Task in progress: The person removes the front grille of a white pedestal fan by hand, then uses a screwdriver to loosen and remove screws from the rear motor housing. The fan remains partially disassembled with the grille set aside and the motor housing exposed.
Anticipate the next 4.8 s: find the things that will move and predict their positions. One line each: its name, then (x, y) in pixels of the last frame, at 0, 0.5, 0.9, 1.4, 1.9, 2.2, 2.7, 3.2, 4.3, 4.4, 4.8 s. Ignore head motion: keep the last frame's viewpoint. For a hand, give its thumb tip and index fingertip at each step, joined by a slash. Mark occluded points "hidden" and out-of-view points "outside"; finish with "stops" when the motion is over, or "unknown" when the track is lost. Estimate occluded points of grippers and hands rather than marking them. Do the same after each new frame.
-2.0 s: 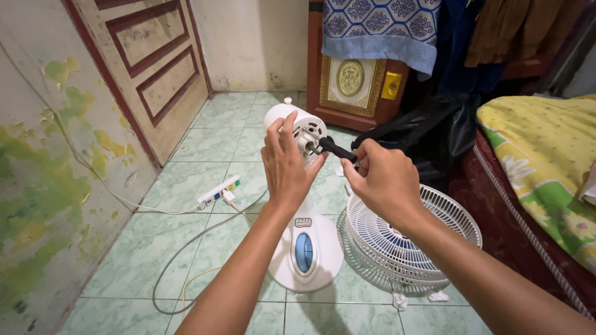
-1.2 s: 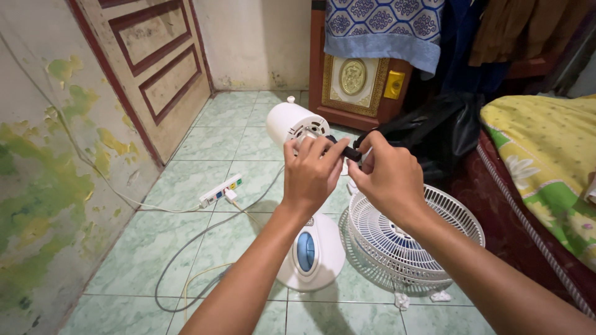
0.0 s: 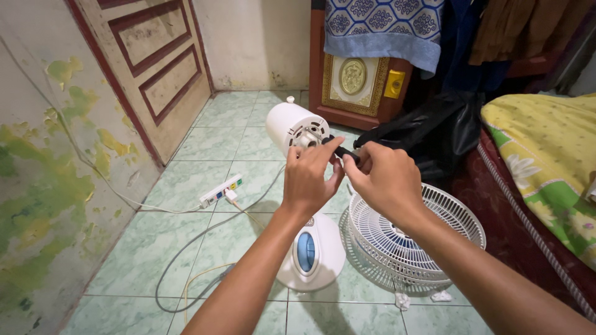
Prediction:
left hand: (339, 162)/(342, 141) (339, 153)/(337, 140) (339, 157)/(338, 139) (335, 156)/(338, 140) (339, 157)/(338, 141) (340, 157)/(340, 141) (340, 154)/(339, 141) (340, 155)/(337, 143) (304, 143)/(309, 125) (304, 139)/(310, 125) (307, 138)/(314, 130)
right hand: (346, 160)/(360, 168) (349, 150)/(357, 170) (342, 161)/(361, 163) (347, 157)/(364, 170) (349, 151)/(361, 171) (346, 157)/(362, 158) (347, 152)/(356, 162) (351, 148)/(356, 172) (349, 156)/(355, 147) (348, 157)/(353, 147) (351, 160)/(357, 150)

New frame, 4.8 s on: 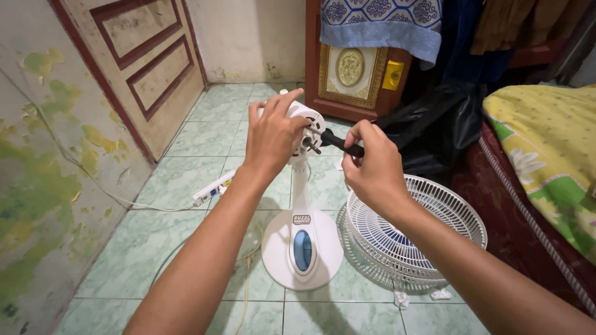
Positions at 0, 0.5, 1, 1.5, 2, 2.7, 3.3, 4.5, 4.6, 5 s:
black-handled screwdriver: (335, 140) (332, 140) (336, 137) (364, 145) (367, 246) (371, 291) (365, 288) (356, 233) (350, 208) (320, 162)
small metal screw: hidden hidden (307, 124) (316, 126) (337, 230) (344, 275) (347, 276) hidden hidden hidden
left hand: (301, 132)/(307, 124) (300, 127)/(298, 127) (303, 126)/(301, 121) (314, 124)/(309, 124) (339, 231)/(335, 230) (343, 278)/(343, 275) (343, 289)/(341, 276) (320, 218)/(318, 208) (307, 195)/(301, 180) (287, 155)/(281, 98)
right hand: (346, 154)/(352, 144) (335, 147)/(340, 141) (343, 148)/(344, 134) (371, 154)/(375, 142) (373, 217)/(374, 213) (384, 289)/(372, 285) (367, 292)/(368, 288) (349, 237)/(349, 226) (345, 212)/(344, 198) (314, 163)/(321, 155)

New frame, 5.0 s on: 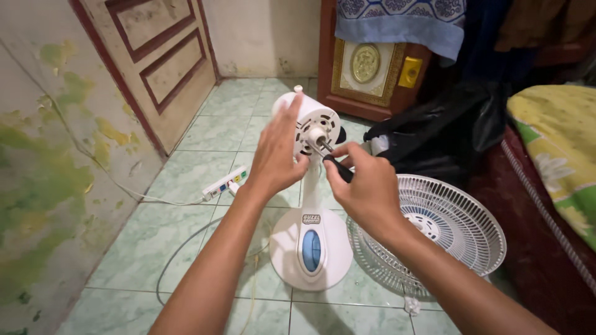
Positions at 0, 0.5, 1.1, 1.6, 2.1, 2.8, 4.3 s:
black-handled screwdriver: (334, 164) (326, 161) (327, 159) (326, 159) (330, 157) (328, 153) (323, 154)
left hand: (299, 155)/(295, 96) (310, 154)/(308, 106) stops

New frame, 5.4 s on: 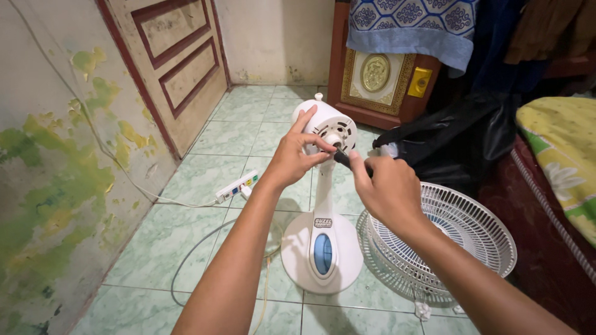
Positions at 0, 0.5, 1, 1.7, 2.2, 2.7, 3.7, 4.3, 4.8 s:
left hand: (328, 160)/(333, 148) (324, 159)/(329, 138) (327, 159)/(331, 147) (330, 157)/(338, 171) (330, 160)/(338, 166) (332, 159)/(337, 173) (335, 162)/(342, 169) stops
right hand: (352, 157)/(365, 182) (346, 172)/(365, 172) (347, 164)/(363, 185) (345, 172)/(360, 170) (341, 171)/(357, 185) (338, 179)/(359, 181) (346, 168)/(358, 189) (335, 180)/(362, 195) (341, 178)/(363, 184)

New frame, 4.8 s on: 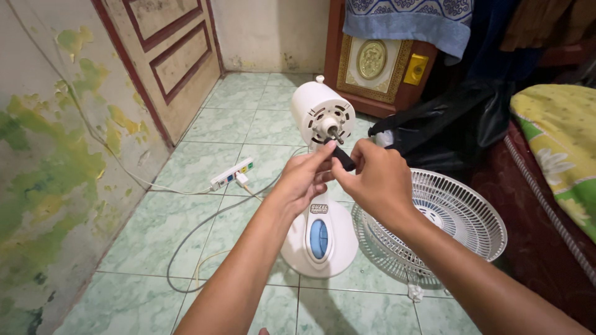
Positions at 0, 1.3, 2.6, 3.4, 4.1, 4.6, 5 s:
black-handled screwdriver: (340, 155) (332, 150) (330, 148) (332, 147) (329, 151) (326, 151) (331, 149)
left hand: (330, 145)/(335, 157) (325, 147)/(335, 152) (321, 143)/(336, 149) (322, 144)/(331, 152) (319, 130)/(318, 142) (314, 133)/(321, 140) (311, 136)/(318, 138)
right hand: (335, 163)/(357, 169) (334, 156)/(350, 171) (331, 154)/(345, 179) (333, 155)/(349, 175) (325, 167)/(349, 169) (315, 172)/(342, 184) (329, 162)/(345, 166)

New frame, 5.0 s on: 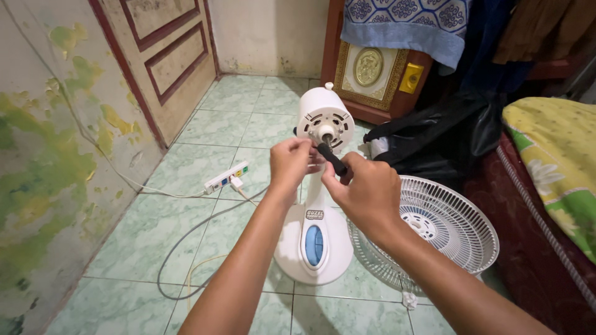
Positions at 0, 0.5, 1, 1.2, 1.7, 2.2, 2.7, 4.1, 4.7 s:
black-handled screwdriver: (329, 155) (319, 152) (320, 152) (325, 158) (319, 152) (324, 154) (323, 151) (352, 174) (385, 258)
small metal screw: hidden hidden hidden hidden hidden hidden hidden (312, 177) (352, 255)
left hand: (309, 141)/(315, 144) (308, 145)/(314, 130) (306, 139)/(314, 134) (304, 137)/(312, 131) (304, 135)/(310, 131) (305, 133)/(311, 131) (306, 133)/(309, 134) (310, 182)/(309, 177) (351, 257)/(350, 254)
right hand: (327, 168)/(343, 173) (325, 182)/(314, 161) (312, 174)/(312, 163) (323, 171)/(330, 157) (327, 181)/(317, 167) (334, 181)/(325, 165) (334, 177)/(326, 161) (359, 180)/(365, 164) (389, 261)/(395, 251)

